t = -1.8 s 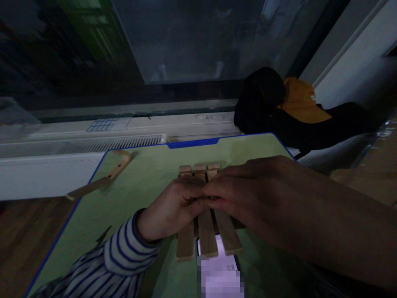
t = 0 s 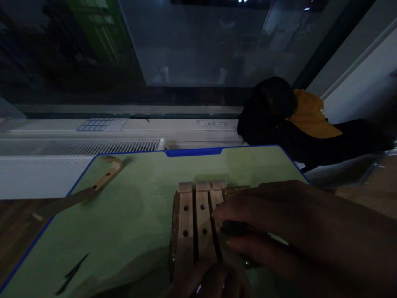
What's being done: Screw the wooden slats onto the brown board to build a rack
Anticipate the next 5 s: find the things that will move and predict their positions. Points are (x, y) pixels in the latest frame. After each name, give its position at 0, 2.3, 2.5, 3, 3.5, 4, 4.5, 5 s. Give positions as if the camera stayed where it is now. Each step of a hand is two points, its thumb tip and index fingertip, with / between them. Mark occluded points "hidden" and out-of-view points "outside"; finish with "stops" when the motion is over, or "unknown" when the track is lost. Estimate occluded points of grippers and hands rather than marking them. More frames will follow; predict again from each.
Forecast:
small black stubby screwdriver: (233, 228) (237, 230) (240, 224) (236, 239) (233, 228) (241, 230) (243, 231) (245, 233)
right hand: (240, 237)/(214, 227) (245, 247)/(231, 219) (248, 238)/(231, 211) (250, 246)/(213, 216) (238, 241)/(219, 214) (244, 252)/(215, 209) unknown

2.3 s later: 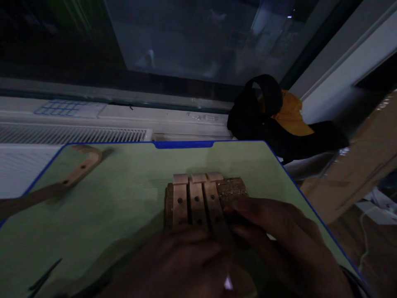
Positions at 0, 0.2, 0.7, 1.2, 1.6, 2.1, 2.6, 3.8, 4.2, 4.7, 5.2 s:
small black stubby screwdriver: (234, 218) (239, 212) (240, 227) (234, 216) (245, 217) (247, 218) (249, 220) (241, 228) (239, 230) (237, 232) (235, 234)
left hand: (228, 268)/(232, 271) (209, 220)/(221, 224) (225, 224)/(226, 217) (222, 220)/(227, 232) (223, 220)/(223, 233) (212, 217)/(215, 237) (221, 218)/(219, 227) (224, 222)/(223, 232) (225, 220)/(219, 224) (221, 221)/(223, 231) (201, 188)/(209, 171)
right hand: (241, 233)/(231, 207) (245, 224)/(232, 200) (251, 232)/(219, 205) (237, 228)/(220, 204) (247, 238)/(219, 199) unknown

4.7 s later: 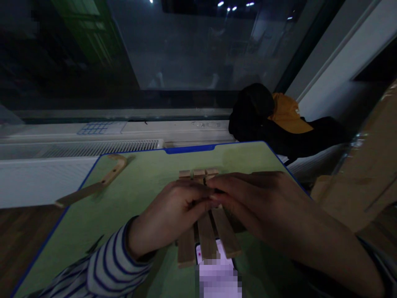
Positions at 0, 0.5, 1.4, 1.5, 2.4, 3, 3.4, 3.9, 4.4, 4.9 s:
left hand: (216, 202)/(218, 210) (201, 179)/(207, 167) (201, 182)/(215, 172) (202, 182)/(215, 171) (202, 182)/(215, 172) (202, 183)/(216, 172) (202, 183)/(215, 172) (202, 183)/(213, 172) (203, 183)/(212, 172) (225, 205)/(223, 196)
right hand: (223, 201)/(207, 186) (224, 211)/(202, 197) (226, 204)/(211, 197) (227, 204)/(213, 197) (220, 203)/(201, 183) (221, 203)/(208, 187) (223, 207)/(205, 188) (227, 206)/(211, 189) (225, 206)/(212, 186) (226, 203)/(210, 190)

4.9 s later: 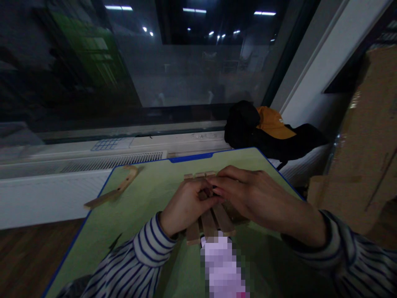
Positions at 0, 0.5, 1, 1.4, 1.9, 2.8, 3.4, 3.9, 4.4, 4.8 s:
left hand: (221, 198)/(220, 192) (221, 198)/(219, 201) (220, 198)/(218, 200) (218, 199)/(221, 204) (217, 199)/(224, 202) (219, 197)/(217, 201) (220, 198)/(224, 201) (218, 198)/(221, 198) (221, 198)/(224, 202) (220, 198)/(220, 203)
right hand: (221, 192)/(208, 185) (218, 193)/(210, 184) (215, 192)/(216, 185) (213, 196)/(202, 184) (217, 194)/(203, 187) (214, 193)/(214, 182) (212, 193)/(216, 188) (212, 191)/(219, 187) (217, 199)/(208, 189) (215, 198)/(215, 194)

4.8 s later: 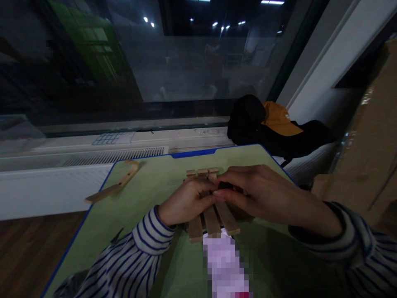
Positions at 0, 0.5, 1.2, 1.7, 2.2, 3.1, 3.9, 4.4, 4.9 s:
small black stubby screwdriver: (225, 185) (226, 182) (224, 184) (224, 185) (223, 185) (220, 181) stops
right hand: (220, 196)/(219, 192) (218, 189)/(224, 189) (225, 192)/(217, 188) (220, 193)/(221, 189) (224, 194)/(210, 189) (224, 194)/(206, 179) (217, 190)/(212, 184) (221, 189)/(211, 189) (216, 187)/(215, 187)

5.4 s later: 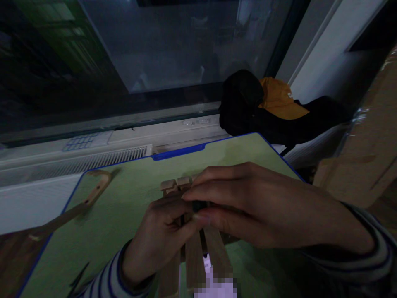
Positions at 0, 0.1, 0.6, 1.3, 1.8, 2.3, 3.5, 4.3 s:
small black stubby screwdriver: (198, 205) (196, 208) (200, 215) (198, 211) (203, 210) (203, 208) (190, 202) hidden
left hand: (205, 214)/(194, 227) (204, 214)/(191, 230) (201, 219)/(209, 224) (206, 217)/(205, 218) (205, 219)/(209, 229) (208, 217)/(209, 212) (205, 212)/(204, 215) (204, 218)/(206, 226)
right hand: (201, 221)/(191, 217) (200, 221)/(185, 223) (196, 234)/(196, 223) (204, 223)/(186, 221) (200, 226)/(197, 217) (203, 233)/(195, 216) (198, 220)/(178, 199) (214, 222)/(189, 215)

